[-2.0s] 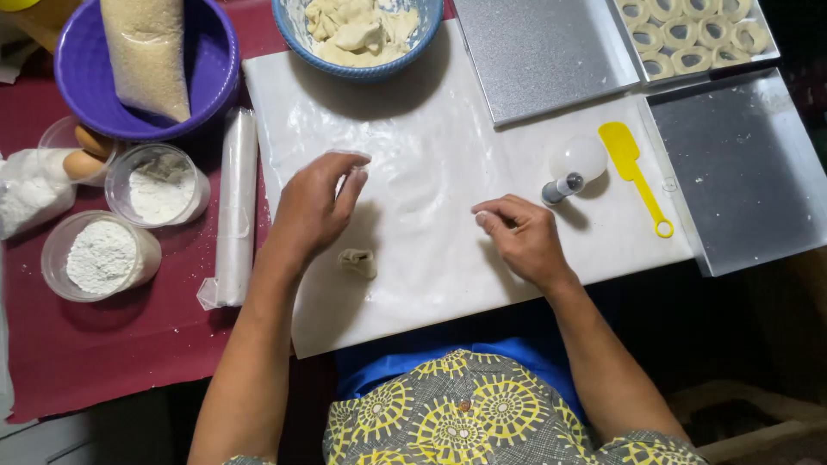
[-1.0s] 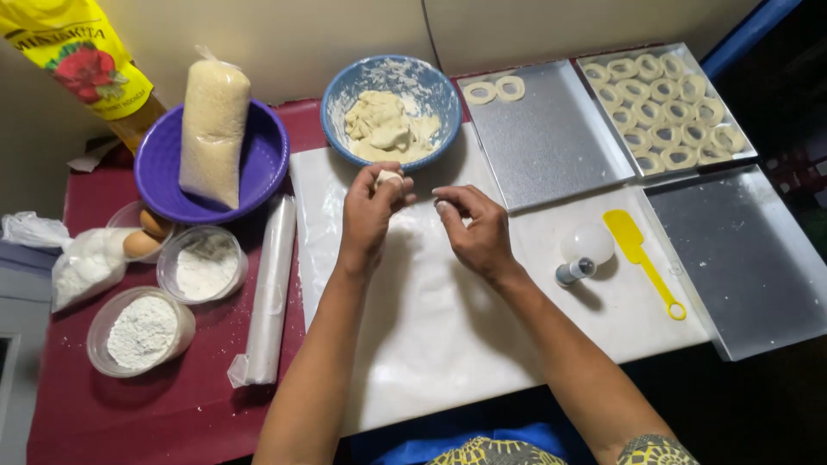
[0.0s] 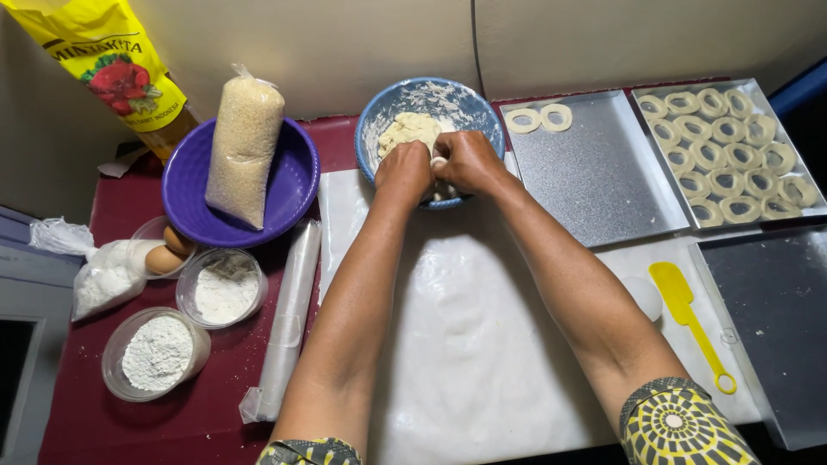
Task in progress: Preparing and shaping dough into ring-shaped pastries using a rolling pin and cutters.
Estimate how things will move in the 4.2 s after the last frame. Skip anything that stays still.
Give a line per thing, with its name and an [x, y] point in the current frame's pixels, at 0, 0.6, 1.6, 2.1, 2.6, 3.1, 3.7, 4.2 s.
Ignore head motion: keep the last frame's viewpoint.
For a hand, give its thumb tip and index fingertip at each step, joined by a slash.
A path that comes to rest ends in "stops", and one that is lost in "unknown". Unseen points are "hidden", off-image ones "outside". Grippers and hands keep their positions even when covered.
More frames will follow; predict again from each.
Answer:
small piece of dough: [437, 163] [440, 160] [453, 214] [462, 281] [471, 358] [483, 363] [476, 368] [470, 373]
left hand: [423, 168]/[419, 165] [422, 168]/[418, 163] [444, 186]/[462, 187] [439, 302]/[456, 291] [447, 322]/[466, 287] [460, 338]/[487, 311] [454, 328]/[474, 302] [432, 314]/[457, 282]
right hand: [437, 167]/[440, 157] [442, 164]/[442, 153] [464, 215]/[464, 206] [442, 309]/[439, 274] [470, 319]/[468, 271] [470, 301]/[476, 261] [453, 357]/[465, 291] [464, 348]/[465, 286]

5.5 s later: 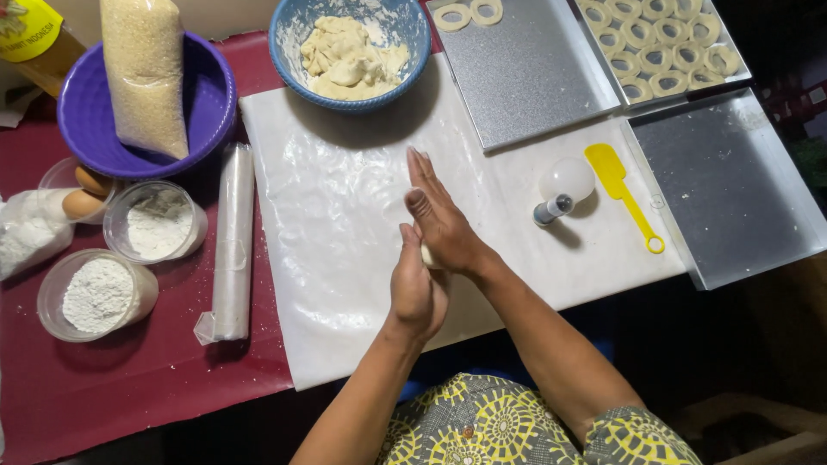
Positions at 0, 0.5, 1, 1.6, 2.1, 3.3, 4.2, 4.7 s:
small piece of dough: [428, 256] hidden hidden [424, 254] [403, 251] [414, 246] [420, 252] [427, 253]
left hand: [398, 221]/[430, 196] [383, 212]/[412, 179] [368, 177]/[396, 145] [374, 197]/[404, 166] [331, 192]/[362, 165] [395, 233]/[414, 238] [394, 239]/[415, 246] [408, 244]/[424, 261]
right hand: [413, 197]/[410, 159] [387, 224]/[391, 156] [395, 223]/[389, 151] [425, 242]/[410, 177] [408, 271]/[399, 226] [421, 260]/[419, 248] [446, 242]/[437, 240] [437, 228]/[429, 239]

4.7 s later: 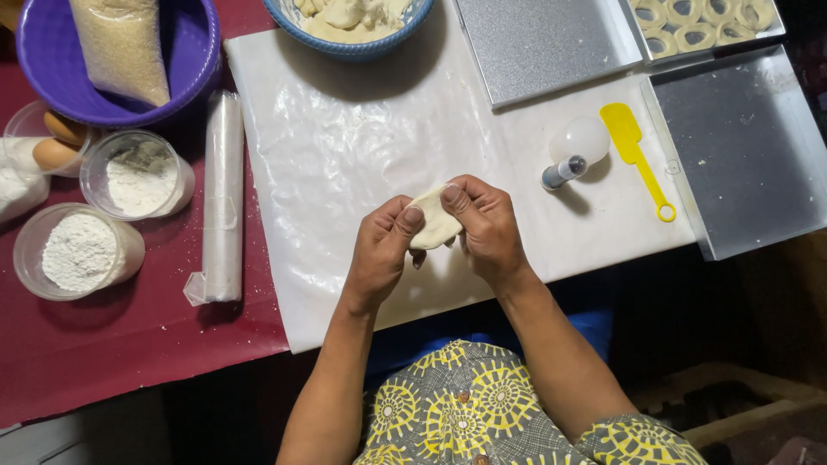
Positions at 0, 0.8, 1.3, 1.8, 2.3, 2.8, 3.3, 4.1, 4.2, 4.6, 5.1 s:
small piece of dough: [433, 218] [423, 206] [437, 208] [428, 214] [415, 218] [427, 226] [432, 206] [423, 217] [423, 211] [413, 217] [424, 220]
left hand: [413, 209]/[429, 227] [400, 184]/[414, 197] [414, 185]/[424, 198] [392, 194]/[413, 196] [378, 189]/[393, 207] [408, 191]/[416, 209] [414, 208]/[417, 212] [399, 188]/[410, 193] [398, 187]/[409, 192] [387, 189]/[400, 191] [412, 201]/[415, 208]
right hand: [445, 192]/[436, 203] [422, 222]/[423, 206] [433, 217]/[426, 209] [437, 196]/[421, 202] [441, 198]/[434, 208] [420, 198]/[418, 203] [440, 183]/[429, 178] [431, 185]/[422, 200] [425, 198]/[415, 197] [424, 201]/[414, 190] [416, 197]/[411, 200]

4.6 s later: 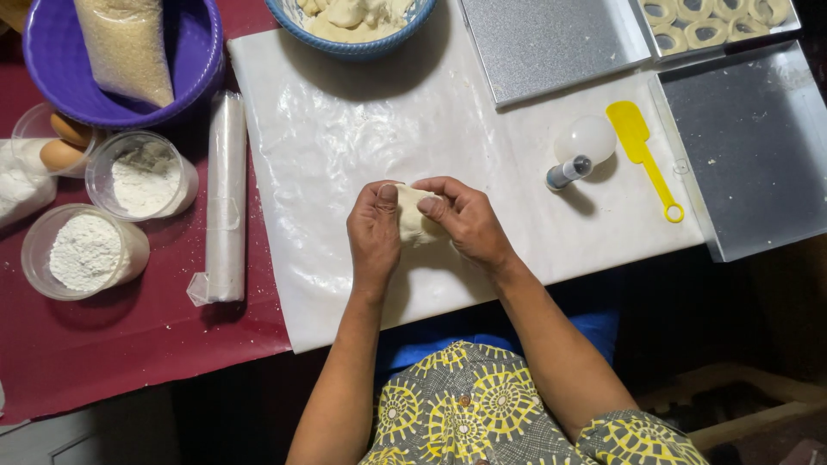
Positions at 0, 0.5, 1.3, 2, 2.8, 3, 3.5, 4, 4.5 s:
small piece of dough: [413, 216] [427, 219] [426, 211] [411, 193] [386, 207] stops
plastic-wrapped white rolling pin: [226, 198] [226, 198] [226, 198] [226, 198] [226, 198] [217, 194] [280, 197] [368, 178] [367, 193]
left hand: [389, 188]/[402, 190] [414, 200]/[417, 207] [406, 176]/[407, 195] [388, 171]/[380, 167] [270, 194]/[238, 167] [249, 206]/[206, 195] [297, 221]/[272, 190] [377, 199]/[374, 161] [365, 176]/[328, 139]
right hand: [426, 200]/[417, 188] [418, 195]/[413, 198] [426, 173]/[421, 186] [418, 172]/[430, 180] [436, 192]/[438, 192] [435, 191]/[437, 191] [438, 184]/[439, 185] [405, 111]/[413, 106] [401, 157]/[426, 104]

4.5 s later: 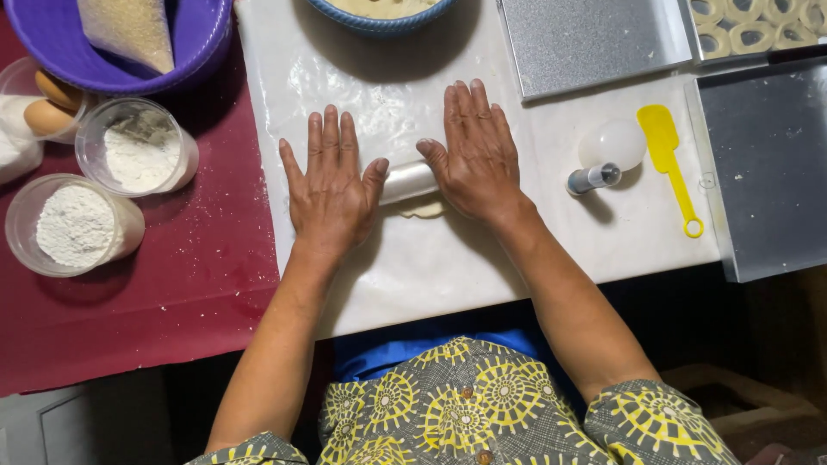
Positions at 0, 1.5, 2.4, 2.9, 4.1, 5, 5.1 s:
plastic-wrapped white rolling pin: [401, 182] [409, 189] [419, 144] [408, 124] [451, 151] [453, 129] [445, 118]
left hand: [383, 161]/[345, 118] [388, 154]/[363, 105] [388, 76]/[365, 99] [385, 143]/[380, 106] [455, 104]/[438, 76] [452, 65]/[425, 66] [453, 53]/[421, 59]
right hand: [421, 143]/[450, 90] [433, 157]/[465, 108] [461, 115]/[464, 110] [448, 123]/[444, 89] [483, 110]/[507, 80] [489, 69]/[507, 76] [495, 71]/[510, 89]

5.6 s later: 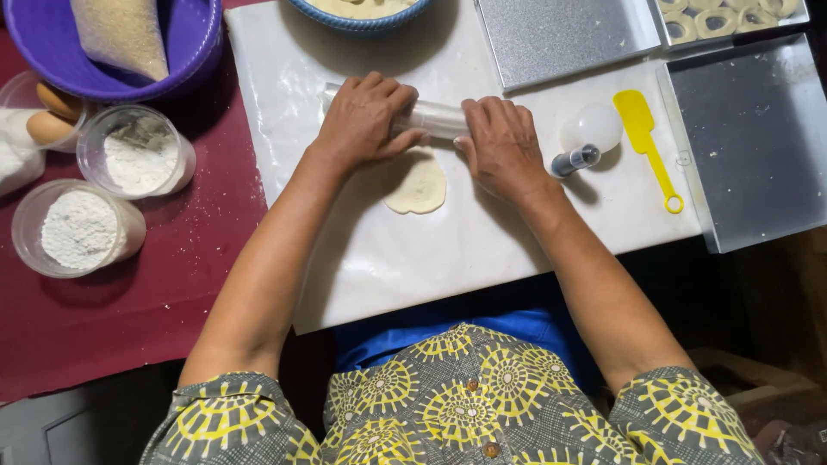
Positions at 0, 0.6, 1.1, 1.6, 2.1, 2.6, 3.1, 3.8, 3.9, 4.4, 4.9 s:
plastic-wrapped white rolling pin: [425, 119] [396, 192] [395, 236] [399, 246] [370, 219] [357, 170] [360, 177] [382, 237] [387, 244] [404, 183] [402, 153]
left hand: [426, 119]/[401, 105] [395, 215]/[382, 164] [408, 295]/[373, 235] [363, 263]/[371, 226] [360, 225]/[320, 181] [328, 128]/[301, 116] [334, 144]/[298, 114] [375, 268]/[340, 219] [361, 270]/[346, 224] [365, 205]/[371, 161] [391, 167]/[374, 118]
right hand: [460, 141]/[465, 104] [417, 175]/[437, 130] [434, 264]/[453, 203] [457, 257]/[448, 218] [397, 206]/[403, 148] [367, 106]/[384, 72] [371, 120]/[397, 74] [417, 249]/[441, 182] [428, 263]/[445, 199] [451, 165]/[471, 164] [432, 137]/[462, 96]

